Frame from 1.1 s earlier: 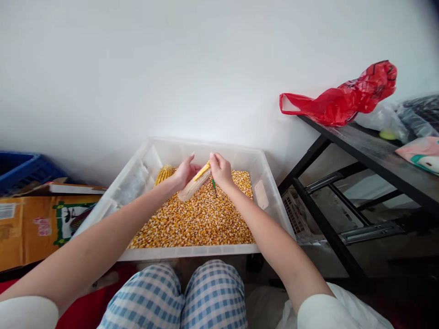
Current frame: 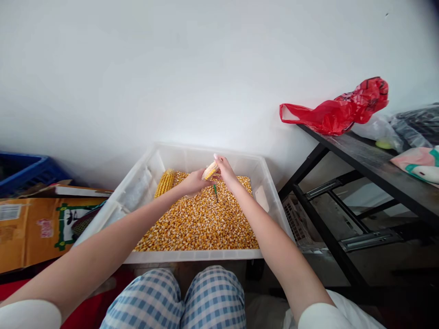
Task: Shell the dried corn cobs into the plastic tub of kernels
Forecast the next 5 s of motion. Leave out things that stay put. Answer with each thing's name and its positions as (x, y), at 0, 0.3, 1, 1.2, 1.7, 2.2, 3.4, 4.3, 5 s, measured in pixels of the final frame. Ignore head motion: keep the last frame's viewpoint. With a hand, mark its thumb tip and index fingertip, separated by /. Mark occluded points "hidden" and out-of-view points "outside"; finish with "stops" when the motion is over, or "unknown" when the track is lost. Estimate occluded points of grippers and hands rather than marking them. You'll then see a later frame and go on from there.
mostly shelled pale corn cob: (205, 177) (203, 180) (203, 180) (202, 178) (201, 178) (202, 180) (188, 163) (186, 160) (186, 160)
right hand: (216, 159)/(214, 158) (214, 160)/(214, 157) (211, 163)/(215, 154) (210, 163)/(214, 154) (205, 170)/(213, 154) (202, 174)/(213, 155) (201, 163)/(193, 177) (204, 166)/(202, 165) (207, 163)/(200, 172)

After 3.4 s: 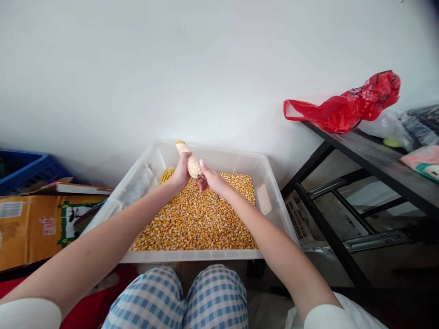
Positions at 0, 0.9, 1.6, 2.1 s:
right hand: (202, 161)/(194, 176) (205, 164)/(204, 164) (209, 161)/(201, 171) (206, 161)/(202, 168)

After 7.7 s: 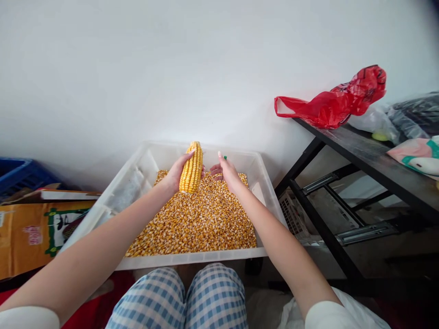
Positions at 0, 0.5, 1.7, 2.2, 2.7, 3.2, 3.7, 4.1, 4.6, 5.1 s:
full yellow corn cob: (191, 167) (185, 173) (206, 170) (203, 171) (205, 164) (193, 163) (187, 162) stops
green-handled metal pick: (222, 162) (205, 177) (226, 165) (224, 165) (222, 167) (220, 170) (210, 163) stops
left hand: (195, 154)/(204, 157) (178, 148)/(179, 150) (150, 171)/(136, 185) unknown
right hand: (220, 154)/(215, 164) (190, 185)/(192, 176) (220, 167)/(213, 169) (217, 166)/(211, 169) (217, 162)/(209, 167) (221, 154)/(216, 168) (211, 158)/(207, 162) (211, 159)/(209, 163) (211, 158)/(209, 163) (207, 163)/(205, 166)

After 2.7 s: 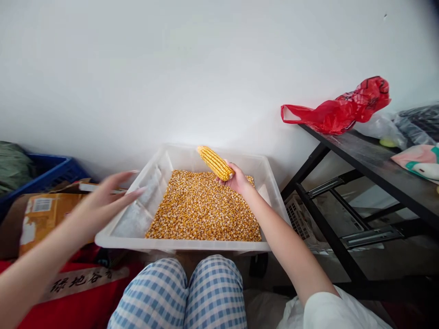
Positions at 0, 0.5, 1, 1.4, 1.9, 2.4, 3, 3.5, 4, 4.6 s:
full yellow corn cob: (216, 164) (206, 163) (201, 162) (200, 162) (200, 162) (200, 162) (204, 157) (201, 160) (207, 161) (201, 159)
green-handled metal pick: (231, 168) (229, 170) (222, 163) (222, 164) (221, 164) (220, 165) (220, 168) (220, 166) (215, 174) (224, 163)
left hand: (142, 192)/(137, 177) (210, 157)/(211, 160) (203, 153)/(207, 158) (202, 153)/(207, 158) (202, 153)/(206, 158) (203, 154)/(208, 159) (210, 155)/(210, 156) (205, 153)/(209, 159) (214, 159)/(212, 160) (205, 152)/(209, 158)
right hand: (227, 163)/(220, 167) (231, 155)/(226, 168) (222, 158)/(219, 162) (223, 159)/(220, 163) (223, 159)/(220, 163) (219, 162)/(217, 165) (221, 158)/(220, 167) (222, 159)/(219, 166) (215, 166)/(214, 174) (229, 155)/(224, 162)

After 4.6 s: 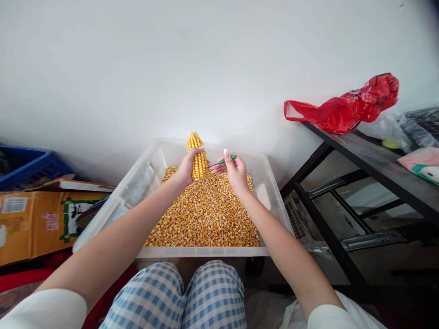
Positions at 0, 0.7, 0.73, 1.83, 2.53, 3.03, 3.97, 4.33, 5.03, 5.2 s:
left hand: (202, 149)/(206, 156) (203, 151)/(207, 157) (204, 151)/(207, 157) (206, 152)/(209, 158) (202, 151)/(204, 156) (207, 154)/(207, 157) (208, 152)/(211, 158) (212, 156)/(211, 158) (210, 154)/(209, 155) (209, 152)/(210, 157)
right hand: (229, 153)/(223, 161) (222, 158)/(217, 165) (222, 158)/(217, 165) (230, 153)/(223, 161) (222, 159)/(217, 162) (225, 156)/(220, 164) (231, 152)/(224, 161) (225, 156)/(220, 165) (234, 151)/(226, 159) (233, 151)/(226, 159)

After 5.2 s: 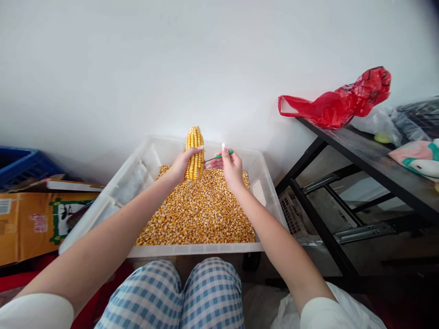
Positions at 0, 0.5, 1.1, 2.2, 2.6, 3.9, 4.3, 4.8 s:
green-handled metal pick: (218, 156) (215, 158) (215, 161) (214, 165) (220, 156) (221, 163) (222, 157) (216, 162)
left hand: (201, 149)/(203, 154) (197, 148)/(201, 154) (206, 151)/(205, 153) (209, 153)/(209, 158) (203, 147)/(205, 154) unknown

